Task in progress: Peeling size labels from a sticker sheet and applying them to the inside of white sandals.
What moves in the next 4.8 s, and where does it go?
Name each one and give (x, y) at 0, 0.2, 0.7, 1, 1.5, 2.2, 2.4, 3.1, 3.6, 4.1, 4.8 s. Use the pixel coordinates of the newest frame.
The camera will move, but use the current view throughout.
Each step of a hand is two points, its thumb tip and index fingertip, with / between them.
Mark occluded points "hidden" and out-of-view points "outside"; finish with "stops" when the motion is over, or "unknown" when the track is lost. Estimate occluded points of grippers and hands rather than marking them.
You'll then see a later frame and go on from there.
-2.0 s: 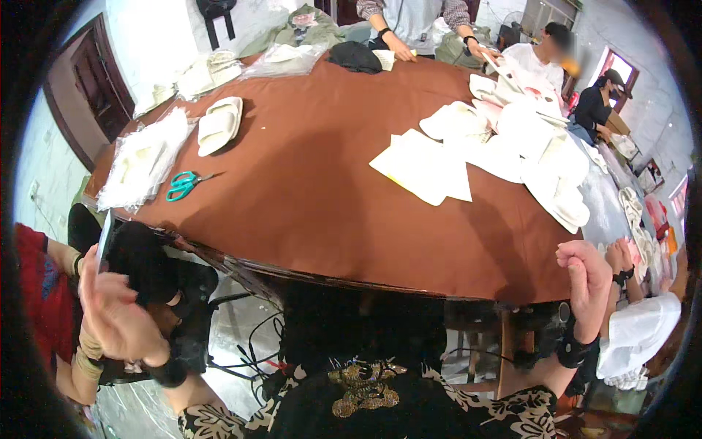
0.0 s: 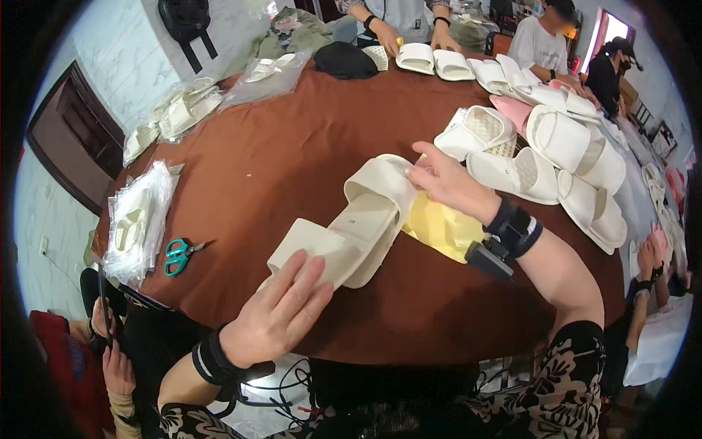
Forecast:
white slide sandal: (327, 248) (322, 269) (323, 250) (332, 245) (317, 207) (309, 207) stops
white slide sandal: (380, 203) (380, 206) (379, 191) (376, 186) (393, 183) (375, 191) stops
round size 40 sticker: hidden hidden hidden hidden (396, 227) (384, 207) stops
left hand: (301, 307)/(319, 284) (302, 324)/(318, 309) (285, 293)/(268, 251) (288, 265)/(276, 216) (294, 203)/(307, 157) (343, 201)/(351, 172) (342, 209)/(355, 184) (349, 222)/(359, 202) (344, 215)/(357, 195) (315, 189)/(337, 173) (349, 217)/(367, 197)
right hand: (408, 174)/(413, 153) (396, 181)/(399, 162) (396, 175)/(396, 153) (403, 173)/(396, 142) (398, 130)/(393, 111) (422, 188)/(409, 173) (432, 199)/(422, 187) (420, 210)/(410, 196) (425, 202)/(416, 197) (404, 200)/(390, 191) (395, 205)/(382, 198)

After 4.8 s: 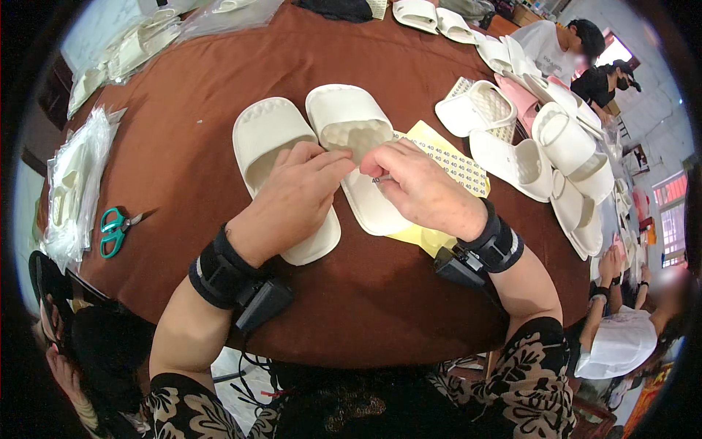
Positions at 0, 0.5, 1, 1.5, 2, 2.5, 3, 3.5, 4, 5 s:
round size 40 sticker: (375, 180) (375, 180) hidden hidden hidden hidden (372, 182) (380, 178) (445, 168) (432, 223)
left hand: (326, 185)/(353, 163) (327, 187)/(352, 163) (325, 187)/(353, 163) (326, 186)/(353, 161) (327, 186)/(353, 162) (327, 189)/(354, 164) (327, 187)/(352, 165) (329, 187)/(354, 165) (322, 185)/(342, 165) (315, 178)/(313, 152)
right hand: (387, 178)/(374, 167) (386, 179)/(372, 167) (381, 177)/(372, 164) (375, 171)/(368, 163) (378, 172)/(366, 167) (377, 174)/(368, 168) (382, 172)/(373, 163) (393, 176)/(381, 166) (452, 166)/(437, 158) (445, 216)/(441, 208)

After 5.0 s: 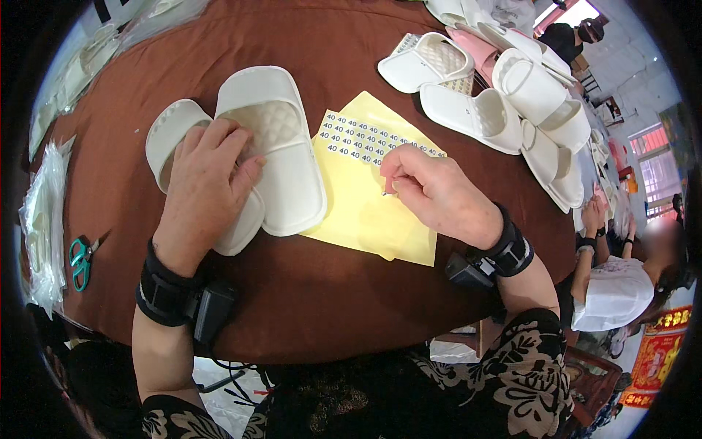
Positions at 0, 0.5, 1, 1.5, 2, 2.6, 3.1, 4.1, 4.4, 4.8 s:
right hand: (400, 182)/(394, 174) (395, 192)/(397, 180) (399, 194)/(394, 178) (402, 195)/(390, 178) (401, 191)/(393, 175) (409, 170)/(401, 158) (407, 145)/(395, 131) (350, 159)/(340, 141) stops

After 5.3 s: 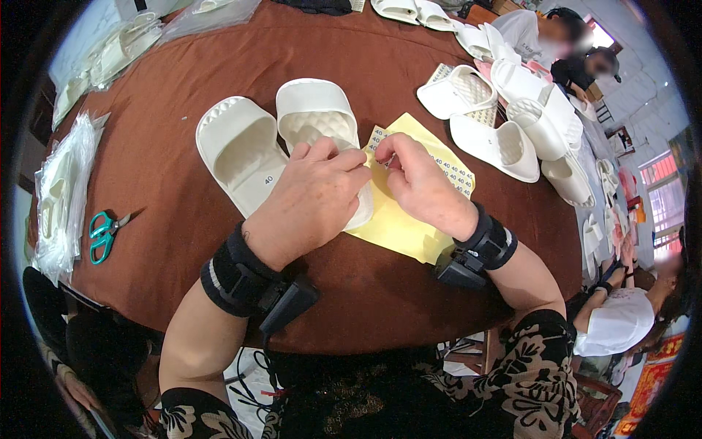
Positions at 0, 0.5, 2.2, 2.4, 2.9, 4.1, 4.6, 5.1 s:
white slide sandal: (245, 156) (245, 156) (269, 164) (273, 163) (281, 141) hidden hidden hidden
white slide sandal: (321, 137) (321, 137) (327, 148) (336, 144) (368, 80) hidden hidden hidden
round size 40 sticker: (385, 164) (395, 166) (346, 167) (353, 170) (343, 102) hidden hidden hidden
black mesh pouch: hidden hidden hidden hidden hidden (292, 412) (292, 412) (310, 406)
left hand: (344, 197)/(362, 180) (337, 163)/(359, 148) (228, 103)/(223, 98) (235, 109)/(228, 103) (216, 102)/(215, 102) unknown
right hand: (394, 171)/(386, 156) (406, 163)/(394, 152) (318, 103)/(319, 75) (322, 101)/(326, 73) (430, 40)/(435, 51) (435, 113)/(420, 82) unknown

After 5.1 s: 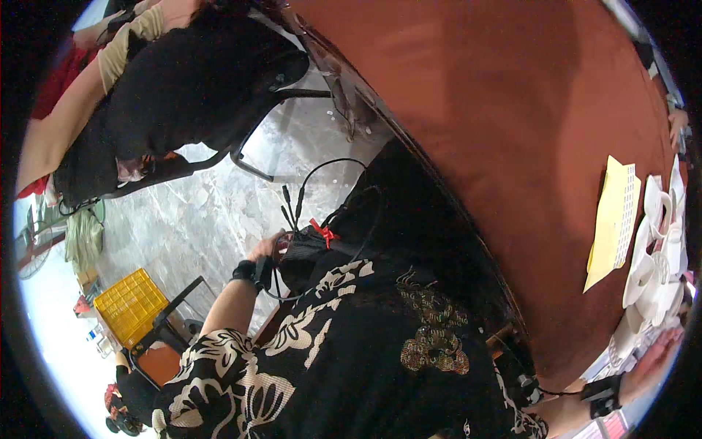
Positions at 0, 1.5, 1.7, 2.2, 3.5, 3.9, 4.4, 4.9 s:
black mesh pouch: (309, 259) (299, 256) (302, 252) (310, 251) (329, 247) (325, 252) (321, 259) (319, 233)
bunch of black cables: (316, 214) (316, 214) (316, 214) (353, 214) (363, 223) (356, 232) (356, 241) (359, 255)
left hand: (284, 250)/(286, 239) (291, 233)/(300, 228) (293, 227)/(302, 221) (296, 216)/(303, 205) (309, 206)/(309, 218) (321, 226)/(320, 236) (334, 233)/(338, 238) (332, 263)/(343, 265)

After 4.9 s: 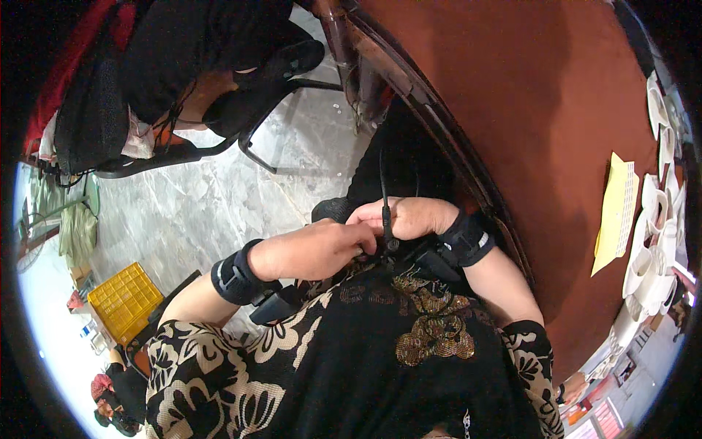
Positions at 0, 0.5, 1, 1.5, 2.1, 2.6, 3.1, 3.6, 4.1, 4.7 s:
black mesh pouch: (336, 219) (339, 234) (342, 234) (349, 237) (353, 241) (352, 233) stops
bunch of black cables: (389, 236) (403, 238) (405, 237) (407, 237) (404, 234) (400, 235) (404, 239) (409, 243) stops
left hand: (355, 246)/(366, 249) (321, 238)/(310, 235) (317, 244)/(320, 235) (339, 228)/(352, 224) (361, 218)/(370, 212) (346, 234)/(347, 219) (333, 234)/(332, 228) (335, 236)/(336, 230) (343, 213)/(352, 195) (342, 215)/(349, 205)
right hand: (363, 237)/(351, 237) (379, 260)/(376, 267) (381, 257)/(376, 266) (383, 255)/(376, 261) (365, 230)/(364, 224) (364, 225)/(368, 226) (374, 240)/(373, 235) (388, 247)/(390, 242) (384, 241)/(392, 234) (385, 241)/(393, 232)

